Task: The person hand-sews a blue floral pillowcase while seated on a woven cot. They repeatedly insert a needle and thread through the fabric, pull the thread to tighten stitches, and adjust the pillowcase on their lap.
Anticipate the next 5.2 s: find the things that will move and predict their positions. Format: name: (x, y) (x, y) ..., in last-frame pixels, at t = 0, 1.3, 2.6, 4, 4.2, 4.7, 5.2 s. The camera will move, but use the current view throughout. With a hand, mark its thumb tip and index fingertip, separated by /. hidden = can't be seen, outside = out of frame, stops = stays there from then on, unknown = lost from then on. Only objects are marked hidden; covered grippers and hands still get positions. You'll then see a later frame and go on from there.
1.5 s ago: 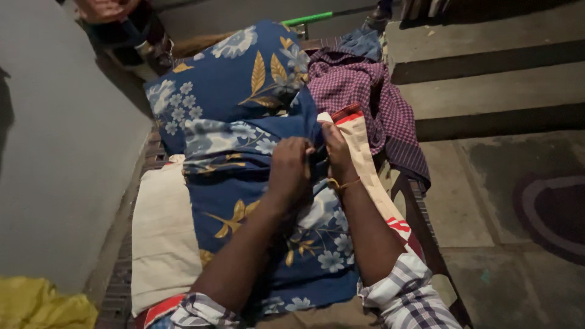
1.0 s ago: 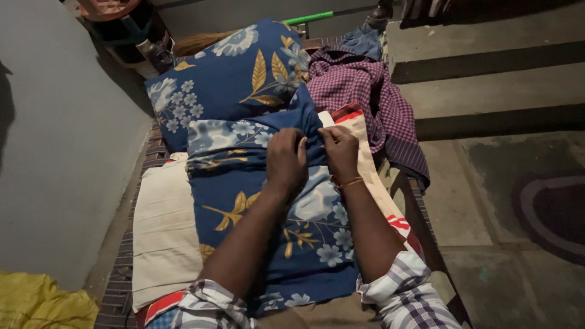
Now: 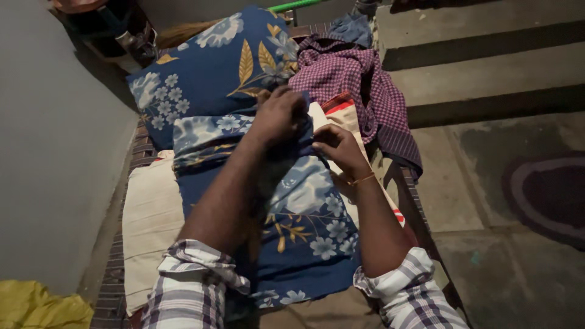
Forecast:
left hand: (298, 122)/(303, 101) (309, 169)/(308, 166) (323, 191)/(321, 187) (341, 230)/(333, 230) (329, 227)/(320, 221) (316, 209)/(300, 186) (327, 234)/(321, 218)
right hand: (314, 147)/(314, 137) (332, 174)/(333, 168) (343, 187)/(340, 186) (324, 193)/(326, 181) (311, 172)/(313, 166) (349, 170)/(344, 160) (344, 217)/(341, 209)

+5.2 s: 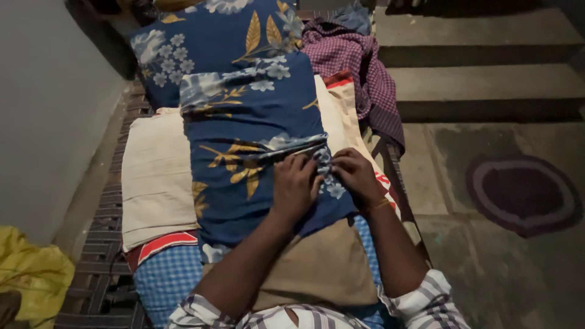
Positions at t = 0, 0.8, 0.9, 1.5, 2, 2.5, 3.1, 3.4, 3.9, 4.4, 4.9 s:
blue floral pillowcase with a tan pillow inside: (263, 160) (264, 168) (264, 168) (254, 158) (237, 144) (249, 149) (259, 158) (254, 152) (255, 157) (261, 165) (258, 170)
left hand: (321, 181)/(317, 164) (333, 210)/(326, 205) (335, 221)/(327, 206) (308, 207)/(303, 180) (278, 178)/(275, 164) (295, 197)/(290, 190) (313, 255)/(312, 231) (228, 236)/(227, 222) (240, 257)/(234, 257) (236, 273)/(232, 275) (240, 283)/(236, 282)
right hand: (333, 172)/(332, 165) (344, 204)/(340, 201) (342, 206)/(342, 202) (321, 164)/(324, 163) (325, 170)/(328, 148) (336, 183)/(343, 189) (329, 200)/(344, 205) (331, 202)/(341, 205) (332, 200)/(344, 205) (335, 246)/(349, 236) (340, 214)/(334, 203)

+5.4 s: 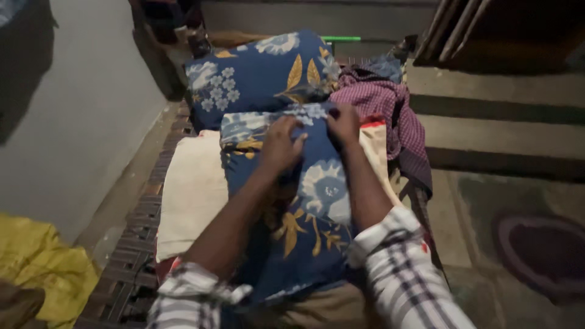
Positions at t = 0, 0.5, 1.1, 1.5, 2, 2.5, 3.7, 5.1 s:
blue floral pillowcase with a tan pillow inside: (292, 203) (296, 202) (295, 204) (295, 201) (295, 203) (301, 187) (301, 191) (298, 198)
left hand: (306, 135)/(300, 125) (312, 136)/(309, 133) (311, 140)/(310, 136) (314, 144)/(310, 145) (318, 146)/(309, 152) (341, 114)/(329, 102) (337, 130)/(334, 127) (330, 144)/(324, 148)
right hand: (328, 115)/(332, 111) (338, 133)/(344, 122) (341, 140)/(342, 140) (336, 134)/(339, 133) (336, 138)/(336, 132) (343, 123)/(341, 106) (344, 133)/(335, 129) (349, 139)/(347, 136)

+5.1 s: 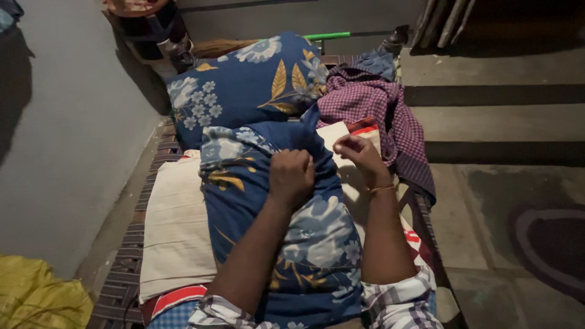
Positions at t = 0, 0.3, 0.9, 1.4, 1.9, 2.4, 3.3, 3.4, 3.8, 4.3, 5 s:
blue floral pillowcase with a tan pillow inside: (282, 221) (280, 219) (281, 218) (274, 216) (264, 211) (272, 211) (270, 207) (272, 207) (270, 209) (274, 207) (286, 205)
left hand: (313, 160)/(307, 164) (314, 163)/(307, 168) (306, 159)/(277, 140) (214, 165)/(201, 169) (197, 166)/(199, 175) (209, 190)/(210, 196) (196, 169)/(196, 170) (197, 172)/(196, 173) (197, 162)/(201, 168) (194, 168)/(202, 176) (224, 188)/(226, 176)
right hand: (337, 148)/(335, 145) (312, 137)/(319, 133) (323, 126)/(335, 119) (274, 163)/(277, 143) (255, 160)/(254, 140) (260, 140)/(266, 131) (223, 152)/(222, 149) (224, 156)/(223, 154) (217, 150)/(217, 143) (249, 121)/(250, 116) (341, 114)/(337, 118)

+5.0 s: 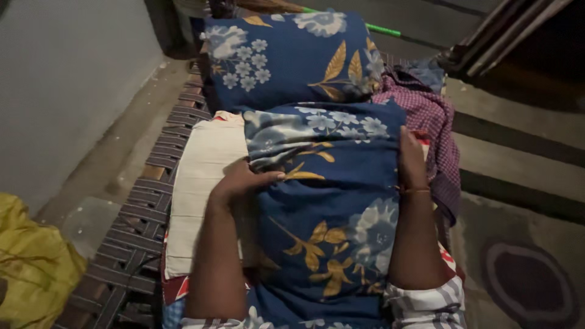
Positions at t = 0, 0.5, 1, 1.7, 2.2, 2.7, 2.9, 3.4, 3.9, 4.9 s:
blue floral pillowcase with a tan pillow inside: (324, 210) (323, 220) (321, 219) (331, 219) (365, 228) (371, 223) (362, 219) (357, 236) (338, 231) outside
left hand: (278, 178)/(276, 163) (268, 158)/(263, 153) (258, 153)/(257, 152) (315, 137)/(309, 117) (404, 103)/(398, 100) (415, 60)/(411, 62) (430, 67)/(418, 68) (419, 163)/(421, 153) (412, 172)/(411, 168) (535, 314)/(539, 252)
right hand: (401, 132)/(393, 134) (369, 155)/(373, 147) (383, 145)/(386, 134) (392, 152)/(404, 125) (435, 191)/(436, 141) (395, 220)/(402, 163) (389, 220)/(386, 199) (384, 218)/(380, 196) (407, 155)/(395, 147) outside

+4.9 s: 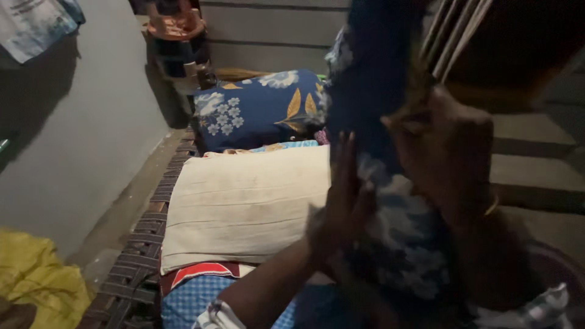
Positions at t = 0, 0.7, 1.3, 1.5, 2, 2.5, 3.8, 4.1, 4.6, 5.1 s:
blue floral pillowcase with a tan pillow inside: (388, 160) (315, 199) (313, 202) (309, 201) (301, 224) (305, 221) (303, 228) stops
left hand: (375, 178)/(356, 138) (259, 203)/(277, 196) (277, 228)/(276, 219) (251, 205)/(262, 212) (258, 273)/(243, 257) (303, 182)/(297, 170) (299, 201)/(295, 198) (299, 199)/(295, 202) (271, 201)/(264, 214) (230, 193)/(228, 195)
right hand: (384, 116)/(407, 97) (263, 213)/(265, 186) (382, 227)/(386, 196) (376, 242)/(382, 201) (370, 306)/(364, 274) (329, 184)/(330, 171) (329, 205)/(330, 200) (331, 212)/(332, 212) (335, 202)/(335, 200) (331, 201)/(333, 198)

